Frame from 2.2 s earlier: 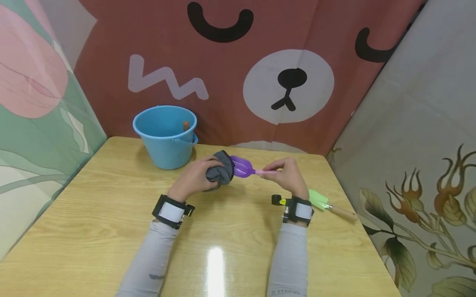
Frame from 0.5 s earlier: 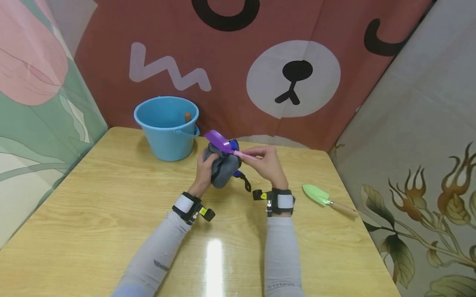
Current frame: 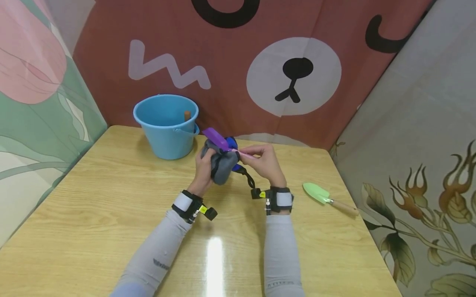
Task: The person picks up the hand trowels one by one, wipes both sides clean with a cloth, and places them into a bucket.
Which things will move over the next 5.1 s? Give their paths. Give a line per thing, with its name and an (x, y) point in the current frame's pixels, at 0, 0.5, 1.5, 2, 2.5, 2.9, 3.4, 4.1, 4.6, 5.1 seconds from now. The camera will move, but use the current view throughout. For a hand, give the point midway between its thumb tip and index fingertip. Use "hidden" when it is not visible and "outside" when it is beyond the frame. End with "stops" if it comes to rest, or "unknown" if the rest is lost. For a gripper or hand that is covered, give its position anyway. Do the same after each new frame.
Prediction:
gray and blue cloth: (222, 163) (217, 159) (212, 157) (208, 153) (215, 156) (220, 160) (219, 160) (210, 156) (203, 152) (209, 152)
purple trowel with pink handle: (228, 148) (228, 151) (234, 157) (240, 153) (238, 146) (231, 148) (229, 150) (231, 156) (235, 159) (244, 149)
left hand: (218, 147) (210, 146) (204, 141) (201, 139) (208, 142) (214, 143) (213, 143) (205, 139) (198, 136) (202, 138)
right hand: (241, 154) (240, 157) (248, 162) (253, 158) (252, 152) (241, 152) (239, 155) (242, 159) (248, 163) (256, 155)

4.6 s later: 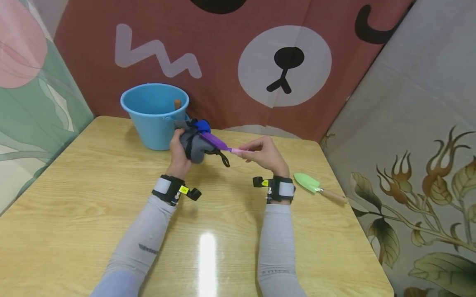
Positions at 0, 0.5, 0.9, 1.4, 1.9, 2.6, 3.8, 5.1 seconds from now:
gray and blue cloth: (194, 142) (200, 142) (214, 149) (219, 154) (216, 152) (208, 148) (190, 138) (218, 153)
purple trowel with pink handle: (226, 148) (235, 139) (233, 137) (228, 139) (226, 141) (225, 143) (229, 148) (226, 141)
left hand: (188, 125) (193, 128) (207, 134) (212, 136) (209, 134) (202, 132) (183, 123) (211, 136)
right hand: (239, 152) (248, 144) (245, 141) (238, 143) (236, 145) (236, 147) (243, 151) (237, 144)

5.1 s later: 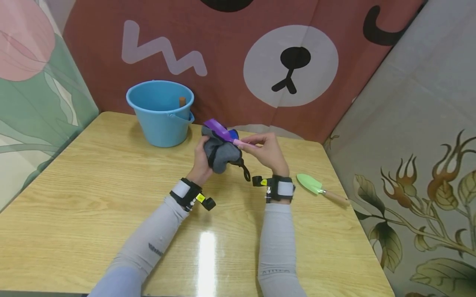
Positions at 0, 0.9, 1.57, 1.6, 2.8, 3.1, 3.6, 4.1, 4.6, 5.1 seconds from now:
gray and blue cloth: (222, 152) (205, 144) (192, 136) (192, 136) (220, 151) (215, 149) (207, 145) (197, 140) (201, 139) (220, 151)
left hand: (215, 134) (199, 126) (186, 122) (186, 122) (214, 135) (209, 132) (202, 128) (192, 123) (195, 124) (214, 134)

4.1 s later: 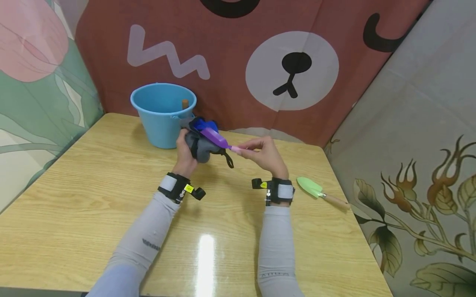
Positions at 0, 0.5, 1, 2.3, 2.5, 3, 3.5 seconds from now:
gray and blue cloth: (199, 142) (202, 140) (221, 152) (198, 142) (191, 138) (183, 136) hidden
purple trowel with pink handle: (226, 146) (235, 139) (230, 137) (223, 144) (222, 145) (230, 139) hidden
left hand: (194, 124) (198, 125) (216, 136) (192, 125) (185, 123) (176, 122) unknown
right hand: (239, 150) (247, 145) (240, 141) (234, 147) (234, 148) (240, 144) unknown

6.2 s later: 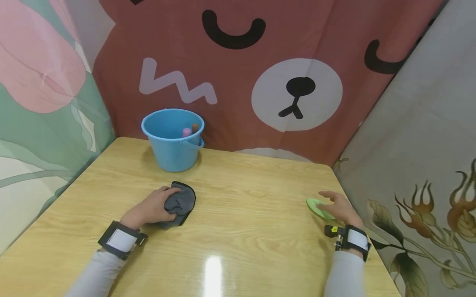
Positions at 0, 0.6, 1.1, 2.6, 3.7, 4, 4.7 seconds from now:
gray and blue cloth: (179, 204) (179, 204) (178, 204) (200, 183) (224, 163) (228, 165) (229, 176)
green trowel with wooden handle: (330, 216) (330, 216) (332, 217) (267, 180) (236, 179) (238, 178) (250, 175)
left hand: (180, 203) (180, 203) (180, 203) (204, 182) (228, 162) (233, 163) (236, 176)
right hand: (319, 199) (346, 219) (339, 223) (271, 182) (239, 180) (239, 181) (247, 177)

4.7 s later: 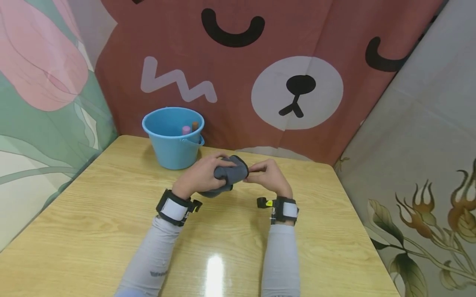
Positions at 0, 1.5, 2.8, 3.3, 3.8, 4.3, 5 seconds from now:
gray and blue cloth: (227, 174) (225, 177) (216, 173) (234, 176) (231, 181) (227, 180) (217, 173)
left hand: (234, 174) (232, 173) (223, 169) (240, 172) (238, 181) (233, 180) (222, 173)
right hand: (245, 175) (254, 178) (259, 179) (251, 180) (251, 180) (254, 180) (258, 178)

